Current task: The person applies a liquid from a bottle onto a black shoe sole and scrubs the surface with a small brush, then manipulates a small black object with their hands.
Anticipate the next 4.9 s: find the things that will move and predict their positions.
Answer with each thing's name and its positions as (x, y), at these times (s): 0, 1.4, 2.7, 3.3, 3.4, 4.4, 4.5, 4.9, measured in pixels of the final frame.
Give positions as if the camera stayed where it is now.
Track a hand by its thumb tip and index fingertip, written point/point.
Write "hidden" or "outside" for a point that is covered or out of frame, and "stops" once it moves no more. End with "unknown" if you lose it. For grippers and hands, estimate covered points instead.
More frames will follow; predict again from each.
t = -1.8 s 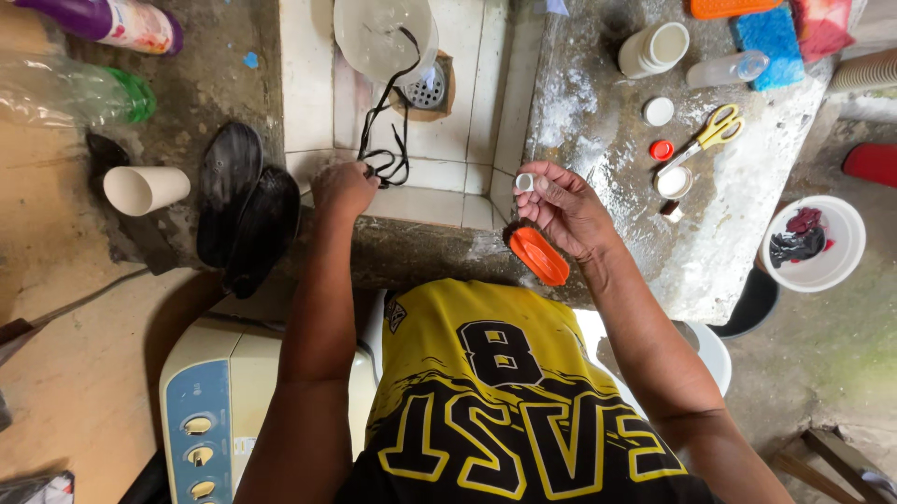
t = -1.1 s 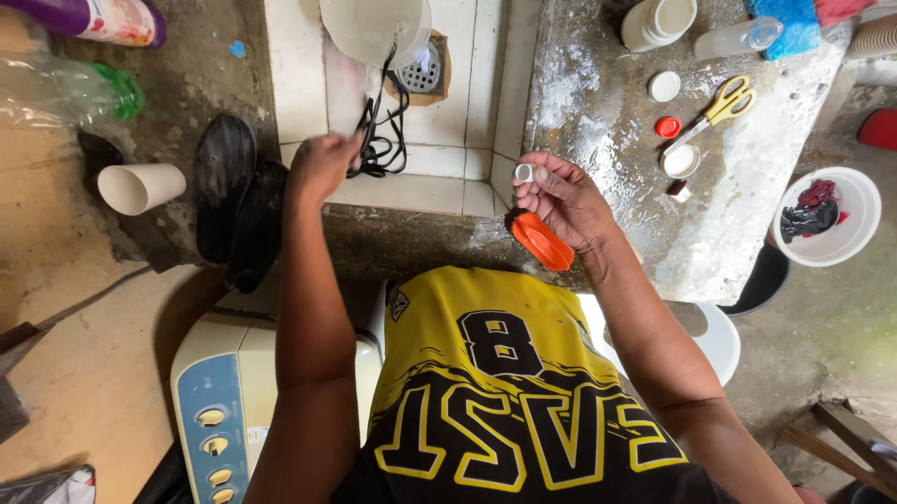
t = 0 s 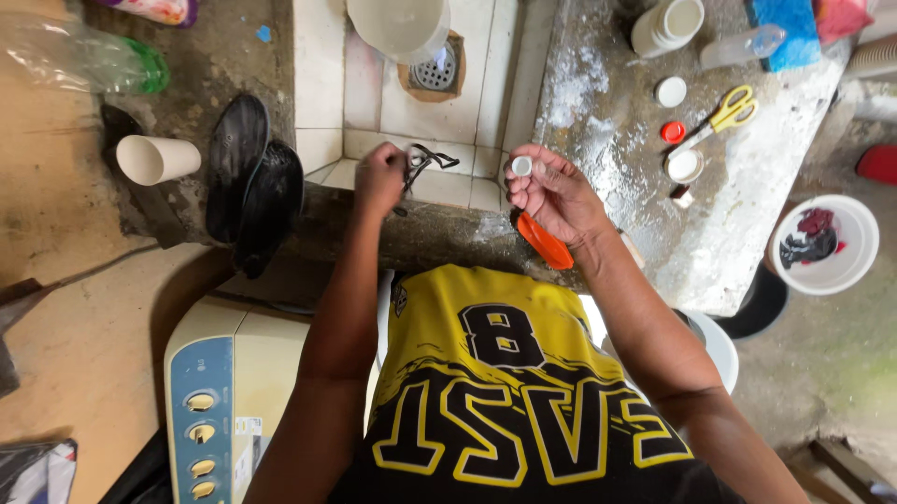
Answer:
black shoelaces: (416, 162) (434, 170) (452, 163) (444, 148) (462, 113) (432, 127) (422, 147) (410, 160)
small white bottle cap: (521, 167) (403, 191) (584, 177) (616, 173) stops
left hand: (401, 150)/(400, 155) (404, 122)/(429, 131) (440, 128)/(451, 132) (444, 127)/(448, 82) (456, 141)/(462, 99) (420, 139)/(438, 116) (394, 122)/(409, 94) (344, 95)/(376, 130)
right hand: (538, 167)/(518, 157) (424, 188)/(415, 167) (585, 179)/(592, 157) (448, 141)/(458, 87) (466, 114)/(467, 67) (436, 108)/(443, 65) (411, 156)/(422, 103) (457, 144)/(434, 133)

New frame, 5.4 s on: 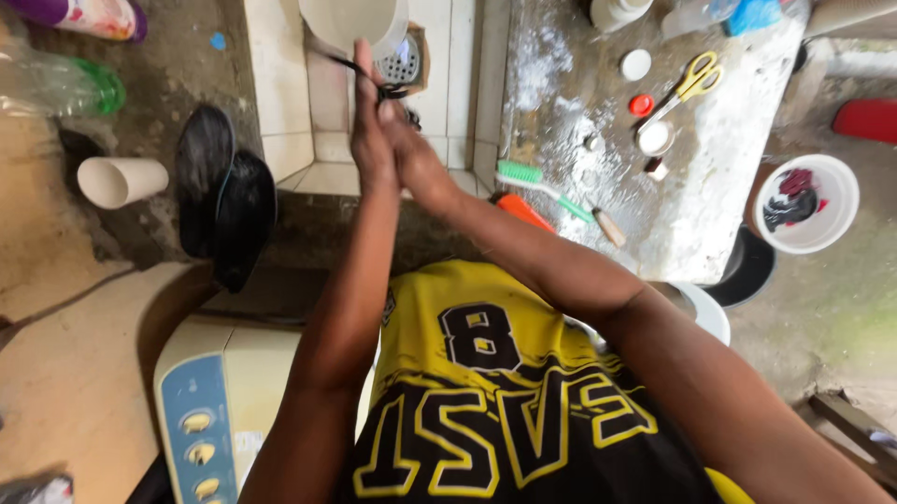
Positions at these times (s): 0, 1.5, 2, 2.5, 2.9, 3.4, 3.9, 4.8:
black shoelaces: (385, 101) (342, 83) (332, 36) (378, 151) (383, 152) (390, 152) (348, 173) (371, 177)
left hand: (372, 106)/(365, 75) (353, 150)/(362, 113) (310, 168)/(327, 152) (342, 143)/(341, 108) (345, 155)/(341, 118) (362, 164)/(375, 152) (340, 177)/(339, 151) (298, 147)/(332, 169)
right hand: (394, 121)/(383, 95) (331, 86)/(336, 87) outside (345, 171)/(335, 126) (366, 169)/(363, 129) (372, 148)/(365, 107) (338, 185)/(338, 137) (419, 171)/(398, 172)

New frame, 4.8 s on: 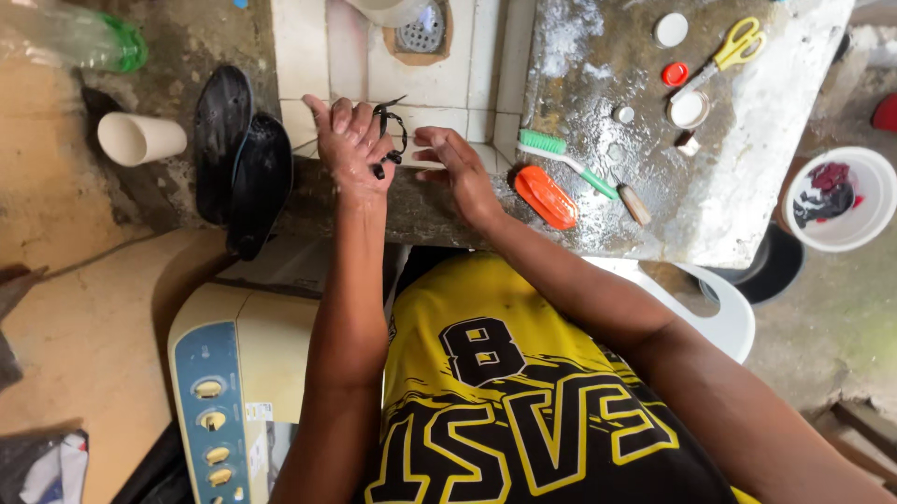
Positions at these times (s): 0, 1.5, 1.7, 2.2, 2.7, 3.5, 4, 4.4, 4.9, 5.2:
black shoelaces: (384, 140) (399, 153) (408, 125) (369, 119) (395, 124) (473, 124) (480, 133) (484, 132) (494, 125) (498, 125)
small clear plastic bottle: outside outside outside outside outside (612, 80) (525, 86) (526, 89) (533, 84) (536, 82)
left hand: (307, 100)/(342, 128) (374, 125)/(390, 126) (369, 112)/(387, 78) (340, 105)/(364, 78) (389, 85)/(400, 78) (437, 80)/(475, 79) (443, 84)/(483, 74) (446, 82)/(486, 69) (455, 73)/(497, 60) (461, 69)/(506, 57)
right hand: (436, 138)/(413, 136) (372, 96)/(378, 126) (365, 144)/(360, 104) (367, 207)/(358, 147) (714, 26)/outside (588, 89)/(603, 49) (555, 79)/(520, 48) (548, 77)/(520, 51) (561, 76)/(530, 44) (569, 76)/(535, 42)

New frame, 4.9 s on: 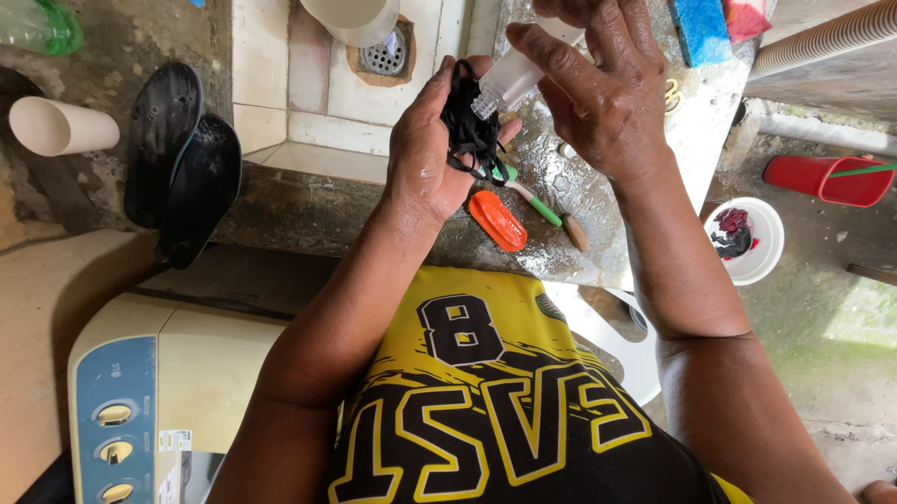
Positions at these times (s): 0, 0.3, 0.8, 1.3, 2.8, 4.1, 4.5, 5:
black shoelaces: (471, 123) (475, 124) (477, 121) (478, 120) (416, 143) (400, 86) (357, 97) (373, 99)
small clear plastic bottle: (521, 69) (523, 70) (522, 67) (517, 67) (672, 44) (687, 39) stops
left hand: (438, 71)/(478, 64) (444, 69)/(485, 62) (446, 67)/(489, 56) (447, 64)/(487, 54) (380, 72)/(401, 116) (397, 98)/(404, 75) (324, 60)/(340, 32) (368, 112)/(372, 99)
right hand: (541, 72)/(522, 32) (546, 75)/(525, 33) (542, 65)/(521, 30) (551, 68)/(524, 29) (648, 57)/(667, 36) (411, 64)/(408, 29) (371, 111)/(375, 51) (374, 33)/(357, 11)

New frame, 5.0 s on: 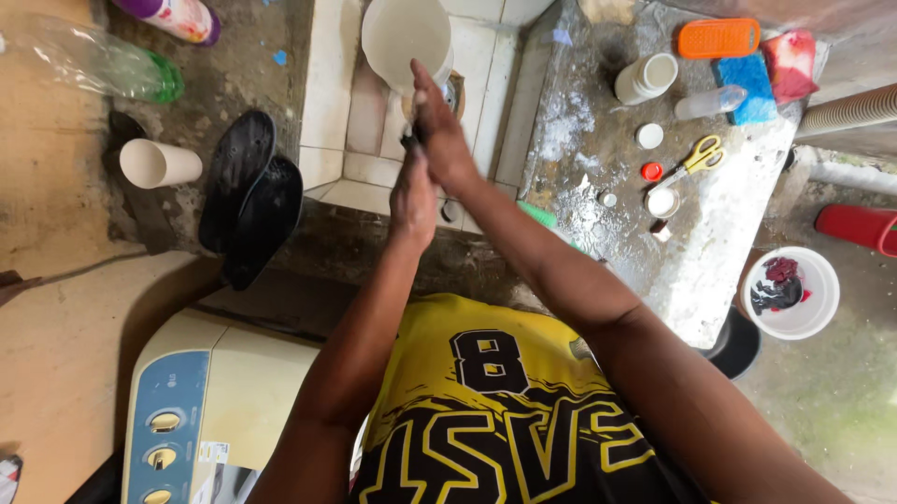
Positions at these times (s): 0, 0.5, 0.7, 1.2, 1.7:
black shoelaces: (416, 141) (427, 178) (407, 169) stops
left hand: (411, 153)/(415, 140) (415, 165)/(427, 174) (379, 172)/(393, 154) (410, 167)/(427, 157) (399, 159)/(416, 165)
right hand: (420, 88)/(407, 67) (399, 122)/(415, 146) (386, 169)/(400, 180) (393, 140)/(404, 154) (388, 170)/(395, 181)

